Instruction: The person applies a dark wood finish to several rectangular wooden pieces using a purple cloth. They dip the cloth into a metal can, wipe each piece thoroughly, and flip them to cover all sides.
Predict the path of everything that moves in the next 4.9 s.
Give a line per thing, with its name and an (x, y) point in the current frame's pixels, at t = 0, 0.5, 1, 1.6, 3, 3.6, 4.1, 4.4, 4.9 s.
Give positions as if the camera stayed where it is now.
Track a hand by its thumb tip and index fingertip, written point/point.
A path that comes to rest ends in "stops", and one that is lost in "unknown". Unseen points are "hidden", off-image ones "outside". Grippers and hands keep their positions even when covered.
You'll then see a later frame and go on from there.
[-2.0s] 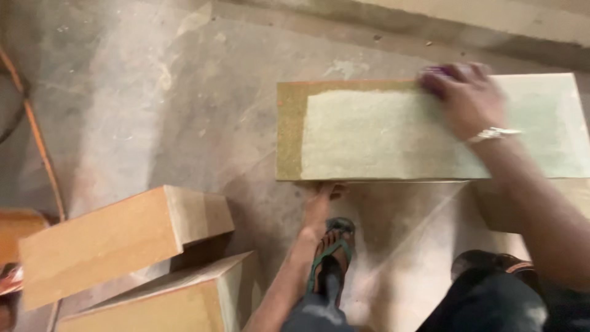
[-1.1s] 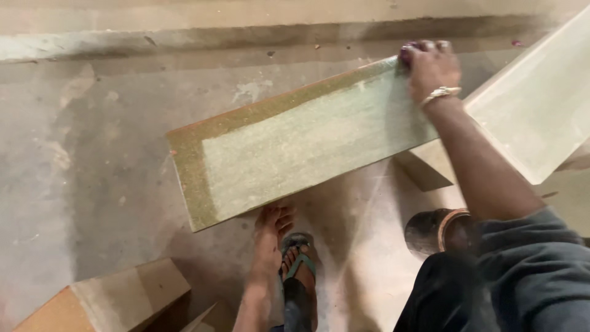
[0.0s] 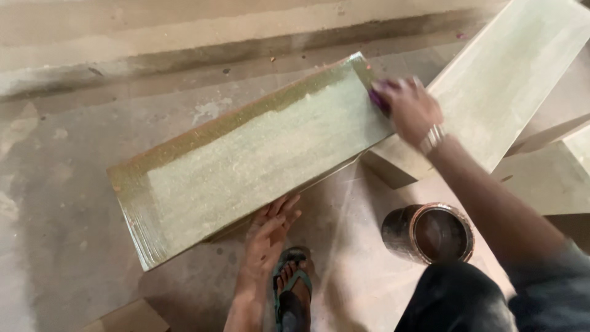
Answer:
purple cloth: (379, 96) (409, 133) (240, 208) (381, 121) (136, 206) (241, 129) (292, 92) (373, 72) (402, 125)
long wooden drawer: (254, 161) (261, 169) (260, 162) (249, 171) (266, 159) (262, 160) (258, 167) stops
left hand: (280, 217)/(275, 204) (279, 221)/(279, 200) (256, 222)/(254, 208) (251, 220)/(250, 217) (230, 223)/(247, 203) (225, 221)/(246, 204) (222, 222)/(243, 207) (218, 224)/(240, 206) (216, 219)/(240, 199)
right hand: (398, 106)/(375, 85) (423, 145)/(396, 126) (249, 270)/(224, 212) (387, 143)/(374, 116) (160, 231)/(124, 212) (256, 163)/(236, 129) (296, 111)/(289, 92) (388, 91)/(369, 67) (411, 143)/(396, 116)

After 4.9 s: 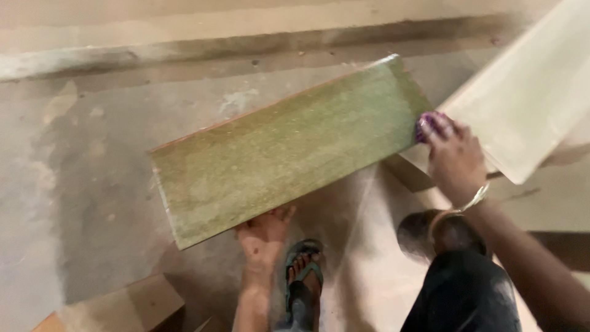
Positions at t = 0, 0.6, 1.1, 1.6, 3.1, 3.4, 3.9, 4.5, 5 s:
purple cloth: (428, 127) (159, 148) (414, 161) (490, 256) (492, 266) (478, 260) (490, 273) (494, 283) (348, 227)
long wooden drawer: (290, 152) (277, 151) (287, 143) (197, 156) (289, 169) stops
long wooden drawer: (521, 97) (521, 97) (521, 97) (521, 97) (529, 130) (504, 98) (485, 123) (472, 146) (450, 149)
left hand: (238, 203)/(261, 187) (253, 202)/(275, 187) (271, 154)/(287, 144) (157, 177)/(172, 168) (477, 172)/(425, 146) (434, 129)/(386, 105) (354, 174)/(336, 141) (334, 193)/(322, 166) (324, 206)/(314, 173)
right hand: (435, 146)/(423, 118) (185, 149)/(149, 143) (427, 181)/(426, 159) (493, 260)/(490, 252) (487, 258)/(479, 254) (475, 261)/(473, 247) (498, 267)/(488, 253) (505, 277)/(488, 265) (357, 231)/(354, 213)

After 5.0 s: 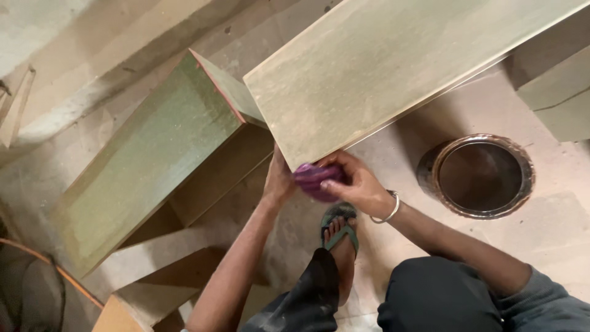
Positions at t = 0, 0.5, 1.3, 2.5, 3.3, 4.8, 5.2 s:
purple cloth: (319, 181) (343, 165) (370, 154) (551, 81) outside outside outside
long wooden drawer: (396, 60) (384, 74) (380, 69) (378, 69) (376, 68) (381, 68) (396, 54)
left hand: (308, 161)/(288, 130) (296, 174)/(290, 159) (312, 158)/(305, 144) (282, 168)/(276, 152) (281, 170)/(278, 152) (278, 169)/(273, 157) (241, 147)/(240, 131)
right hand: (329, 183)/(324, 165) (337, 174)/(337, 155) (369, 152)/(374, 135) (535, 97)/(576, 68) (587, 56)/outside outside outside

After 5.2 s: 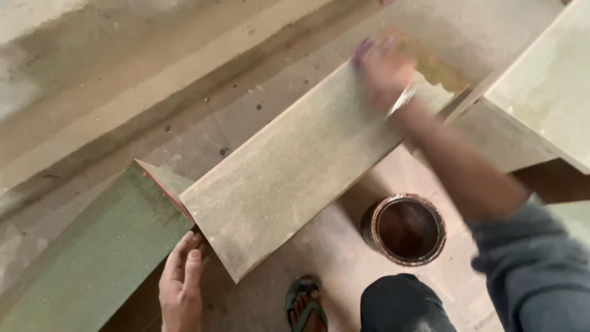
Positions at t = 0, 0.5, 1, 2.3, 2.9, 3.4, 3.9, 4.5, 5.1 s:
purple cloth: (365, 52) (277, 118) (191, 198) (445, 79) (236, 244) (348, 116) (345, 109) (198, 207) (279, 120)
long wooden drawer: (318, 157) (334, 139) (320, 142) (314, 157) (322, 148) (315, 154) (323, 153) stops
left hand: (194, 250)/(191, 233) (190, 250)/(192, 231) (185, 254)/(199, 233) (190, 257)/(206, 238) (175, 255)/(202, 237) (180, 255)/(207, 236) (170, 275)/(175, 242) (177, 271)/(182, 239) (189, 268)/(193, 240)
right hand: (370, 71)/(373, 49) (289, 135)/(269, 123) (206, 216)/(187, 207) (464, 96)/(437, 71) (262, 260)/(235, 250) (350, 145)/(332, 113) (344, 124)/(327, 103) (215, 226)/(195, 204) (284, 145)/(271, 121)

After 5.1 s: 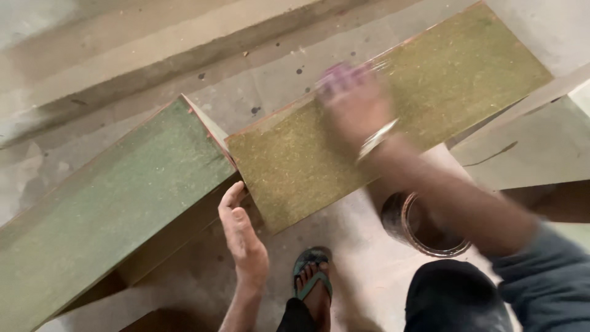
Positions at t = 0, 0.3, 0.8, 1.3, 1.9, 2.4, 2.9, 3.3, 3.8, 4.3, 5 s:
purple cloth: (339, 81) (243, 131) (485, 11) (381, 166) (438, 226) (479, 253) (527, 285) outside outside outside outside
short wooden drawer: (572, 232) (572, 232) (572, 232) (572, 232) (572, 232) (572, 232) (572, 232) (572, 232) (572, 232) (572, 232) outside
metal can of wood finish: (424, 226) (424, 226) (424, 226) (424, 226) (454, 228) (446, 228) (534, 280) outside outside outside outside
left hand: (236, 210)/(237, 185) (241, 211)/(236, 184) (238, 212)/(235, 189) (254, 193)/(248, 163) (416, 225)/(406, 194) (414, 211)/(406, 197) (499, 250)/(492, 234) outside/(579, 323) outside outside outside
right hand: (338, 109)/(330, 81) (256, 150)/(242, 127) (496, 30)/(495, 15) (397, 182)/(379, 159) (440, 222)/(439, 213) (413, 218)/(416, 205) (541, 291)/(521, 263) outside outside outside outside

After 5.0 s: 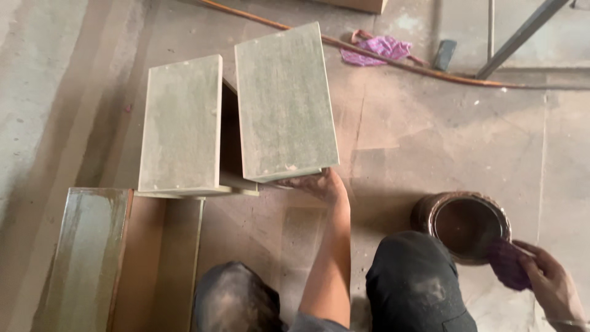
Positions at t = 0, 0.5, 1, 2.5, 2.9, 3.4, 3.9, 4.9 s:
purple cloth: (510, 265) (521, 270) (413, 220) (425, 159) (384, 171) (393, 169) (483, 127) (320, 168)
short wooden drawer: (286, 106) (348, 120) (367, 115) (359, 122) (355, 122) (350, 124) (358, 116) (362, 112)
left hand: (324, 154)/(277, 173) (326, 188)/(306, 170) (314, 166)/(300, 147) (307, 181)/(306, 180) (306, 181)/(304, 179) (306, 180)/(304, 179) (309, 180)/(307, 182) (321, 166)/(298, 150)
right hand: (522, 253)/(513, 240) (533, 256)/(525, 244) (428, 226)/(418, 208) (431, 164)/(437, 158) (394, 176)/(399, 168) (408, 168)/(415, 160) (475, 150)/(490, 118) (343, 185)/(318, 168)

